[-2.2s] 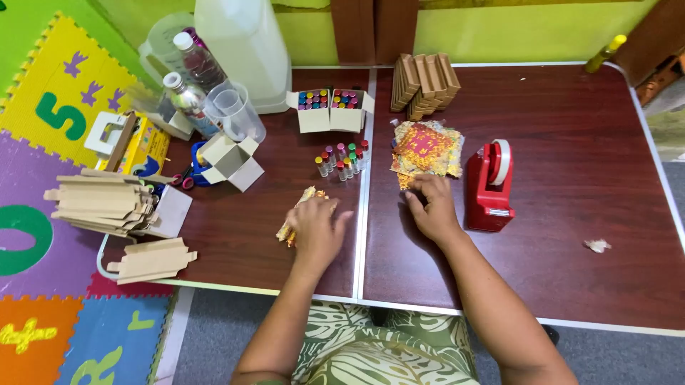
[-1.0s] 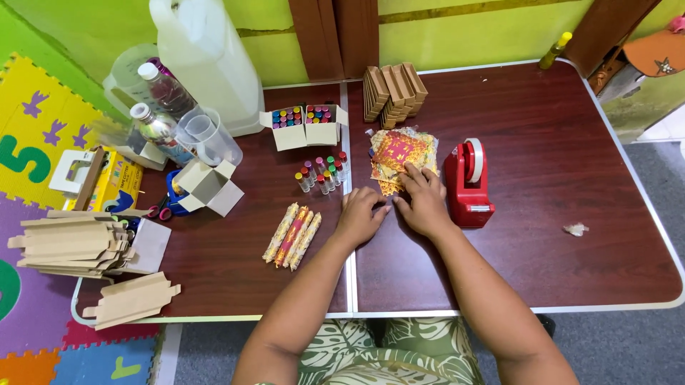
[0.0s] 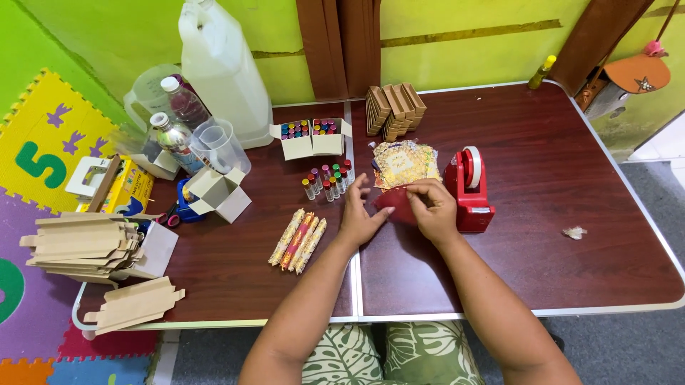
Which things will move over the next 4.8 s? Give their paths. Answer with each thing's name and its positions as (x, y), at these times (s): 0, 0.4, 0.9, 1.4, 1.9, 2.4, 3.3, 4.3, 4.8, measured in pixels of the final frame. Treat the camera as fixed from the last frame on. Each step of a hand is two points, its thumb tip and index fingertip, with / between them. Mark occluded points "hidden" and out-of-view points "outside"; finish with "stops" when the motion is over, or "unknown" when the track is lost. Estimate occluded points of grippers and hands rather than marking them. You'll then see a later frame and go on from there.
pink and orange patterned wrapping paper: (396, 203) (395, 210) (393, 220) (393, 224) (390, 231) stops
left hand: (392, 211)/(363, 175) (379, 204)/(380, 195) (373, 212)/(375, 207) (370, 215)/(369, 213) (367, 227)/(365, 214) (371, 235)/(366, 208) (376, 235)/(379, 222) (378, 233)/(380, 214) (375, 221)/(376, 210)
right hand: (408, 191)/(407, 188) (409, 194)/(411, 179) (404, 199)/(400, 187) (400, 205)/(396, 200) (402, 210)/(397, 199) (400, 216)/(399, 200) (400, 216)/(398, 198) (400, 219)/(389, 205) (397, 213)/(392, 199)

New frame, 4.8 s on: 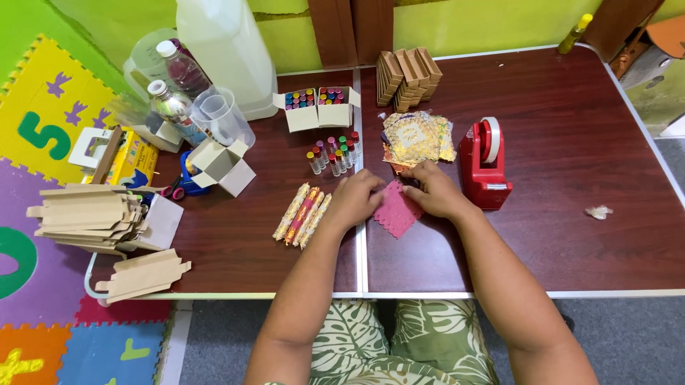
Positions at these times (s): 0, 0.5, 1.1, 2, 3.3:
small glass vial with gold cap: (314, 163) (312, 160) (313, 161) (388, 189) hidden
left hand: (383, 198)/(384, 187) (319, 166)/(309, 150) (317, 164)/(309, 158) (383, 178)/(381, 171) (407, 217)/(398, 182)
right hand: (406, 190)/(402, 175) (408, 190)/(404, 176) (408, 191)/(404, 175) (391, 197)/(387, 185) (401, 184)/(401, 177)

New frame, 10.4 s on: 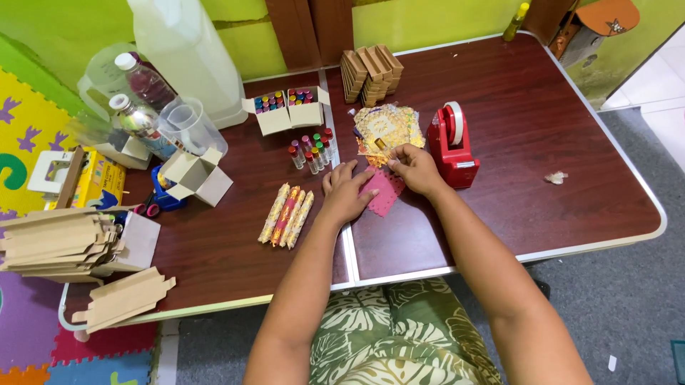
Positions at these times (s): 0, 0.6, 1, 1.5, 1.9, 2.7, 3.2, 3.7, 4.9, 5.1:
small glass vial with gold cap: (384, 149) (384, 180) (378, 191) (373, 197) stops
left hand: (376, 191)/(373, 173) (368, 198)/(366, 180) (366, 194)/(367, 176) (364, 190)/(364, 174) (364, 182)/(365, 177) (374, 208)/(371, 201) (373, 208)/(370, 201) (370, 204)/(368, 198) (374, 209)/(372, 195) (375, 208)/(372, 195)
right hand: (390, 162)/(390, 154) (392, 193)/(392, 183) (389, 200)/(387, 189) (386, 204)/(384, 195) (385, 207)/(383, 197) (390, 210)/(384, 195) (387, 210)/(384, 199) (380, 208)/(383, 198) (381, 203)/(384, 196) (381, 201)/(383, 194)

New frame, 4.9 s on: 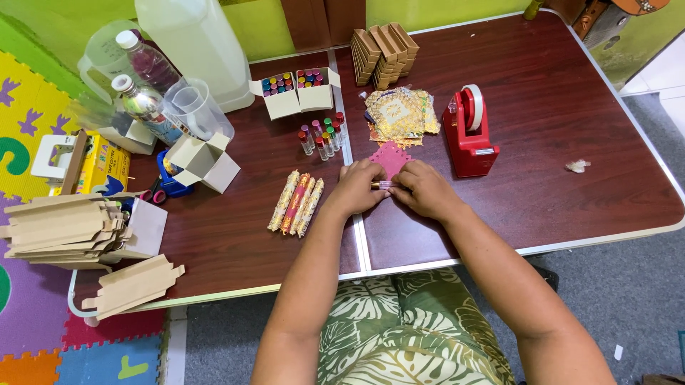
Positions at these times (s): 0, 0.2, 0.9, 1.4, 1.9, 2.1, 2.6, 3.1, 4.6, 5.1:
left hand: (384, 196)/(383, 181) (386, 195)/(383, 182) (389, 192)/(386, 184) (390, 191)/(387, 185) (386, 183)/(386, 182) (383, 181)/(384, 180) (387, 192)/(382, 184) (388, 190)/(383, 184) (380, 176)/(382, 173) (377, 189)/(378, 181)

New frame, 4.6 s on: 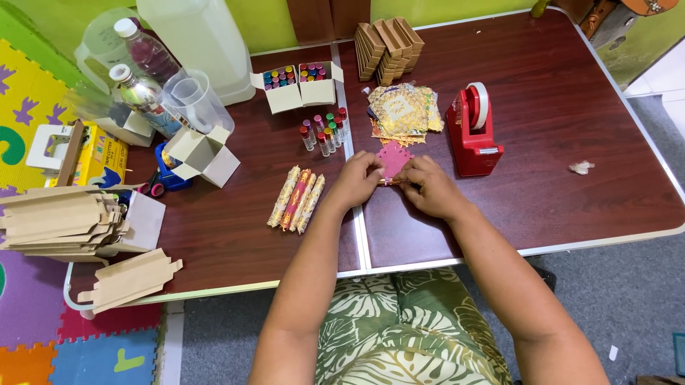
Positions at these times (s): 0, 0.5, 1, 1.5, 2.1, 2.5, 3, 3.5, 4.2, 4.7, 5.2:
left hand: (383, 173)/(384, 171) (379, 187)/(380, 178) (381, 186)/(381, 178) (382, 187)/(383, 178) (391, 188)/(391, 176) stops
right hand: (402, 186)/(398, 183) (401, 188)/(398, 181) (401, 187)/(399, 181) (400, 187)/(399, 181) (401, 187)/(398, 178) (400, 186)/(398, 177) (408, 185)/(400, 174) (410, 184)/(404, 175) (405, 189)/(403, 176) (412, 176)/(410, 175) (414, 174)/(411, 175)

